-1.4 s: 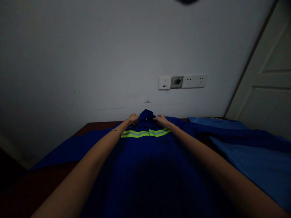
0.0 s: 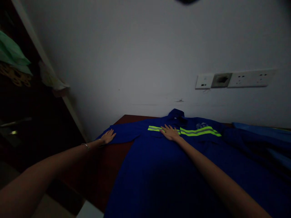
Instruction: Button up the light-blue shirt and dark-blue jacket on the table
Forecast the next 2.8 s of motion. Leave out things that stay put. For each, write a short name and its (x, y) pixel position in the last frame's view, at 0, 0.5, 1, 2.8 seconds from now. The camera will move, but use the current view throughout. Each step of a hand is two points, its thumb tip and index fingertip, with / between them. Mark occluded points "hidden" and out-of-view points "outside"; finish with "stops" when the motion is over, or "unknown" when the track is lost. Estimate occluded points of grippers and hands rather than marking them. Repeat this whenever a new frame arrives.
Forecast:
dark-blue jacket with reflective stripe: hidden (175, 167) (182, 175) (188, 163)

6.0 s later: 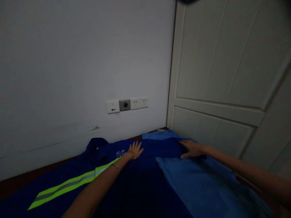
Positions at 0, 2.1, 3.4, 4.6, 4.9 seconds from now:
dark-blue jacket with reflective stripe: (121, 182) (114, 179) (118, 181) (114, 203) (118, 211)
left hand: (143, 148)/(141, 142) (159, 160)/(153, 158) unknown
right hand: (183, 161)/(178, 144) (182, 109)/(183, 108) (188, 131)/(184, 131) (171, 187)/(175, 187) (190, 216)/(182, 209)

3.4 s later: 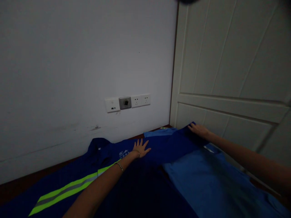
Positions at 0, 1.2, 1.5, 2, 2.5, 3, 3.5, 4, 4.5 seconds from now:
dark-blue jacket with reflective stripe: (121, 182) (117, 208) (121, 217) outside outside outside outside outside outside
right hand: (194, 129)/(188, 129) (178, 192)/(182, 191) outside/(192, 216) outside outside outside outside outside outside

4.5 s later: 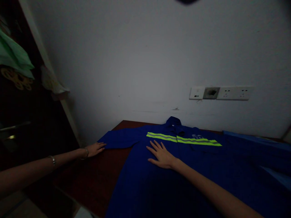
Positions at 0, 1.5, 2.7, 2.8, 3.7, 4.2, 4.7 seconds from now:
dark-blue jacket with reflective stripe: (173, 168) (175, 160) (175, 156) (175, 156) (177, 155) (177, 150) (176, 149)
left hand: (105, 148)/(106, 145) (171, 122)/(170, 124) (165, 123)/(165, 124) (166, 123)/(166, 124) (163, 122)/(163, 124) (163, 120)/(162, 120) (167, 121)/(168, 120)
right hand: (150, 162)/(148, 148) (189, 125)/(188, 125) (176, 129)/(176, 126) (174, 131)/(175, 128) (193, 123)/(191, 121) (195, 123)/(194, 120) (185, 123)/(184, 122)

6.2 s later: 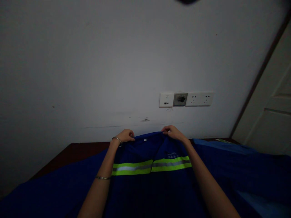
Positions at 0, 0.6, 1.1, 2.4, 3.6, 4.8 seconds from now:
dark-blue jacket with reflective stripe: (151, 185) (151, 185) (150, 186) (150, 186) (150, 186) (150, 194)
left hand: (134, 141)/(134, 138) (133, 139)/(133, 140) (137, 133)/(134, 137) (144, 133)/(144, 131) (137, 136)/(133, 139) (143, 166)/(148, 163)
right hand: (164, 133)/(162, 133) (165, 132)/(161, 131) (137, 147)/(140, 148) (161, 134)/(160, 135) (158, 137)/(159, 135) (153, 155)/(151, 151)

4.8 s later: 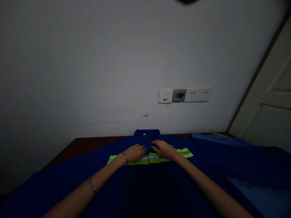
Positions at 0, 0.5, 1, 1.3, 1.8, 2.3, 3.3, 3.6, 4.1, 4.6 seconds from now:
dark-blue jacket with reflective stripe: (150, 180) (150, 186) (151, 188) (150, 193) (149, 200) (148, 181) (151, 179) (150, 187) (146, 193) (147, 192)
left hand: (144, 157)/(148, 154) (144, 163)/(148, 154) unknown
right hand: (153, 147)/(151, 143) (151, 166)/(149, 154) (151, 166)/(149, 155) (153, 164)/(150, 152) (144, 179)/(142, 164) (142, 144)/(140, 141) (139, 147)/(140, 142) (131, 158)/(129, 151) (105, 198)/(106, 184) (109, 197)/(108, 186)

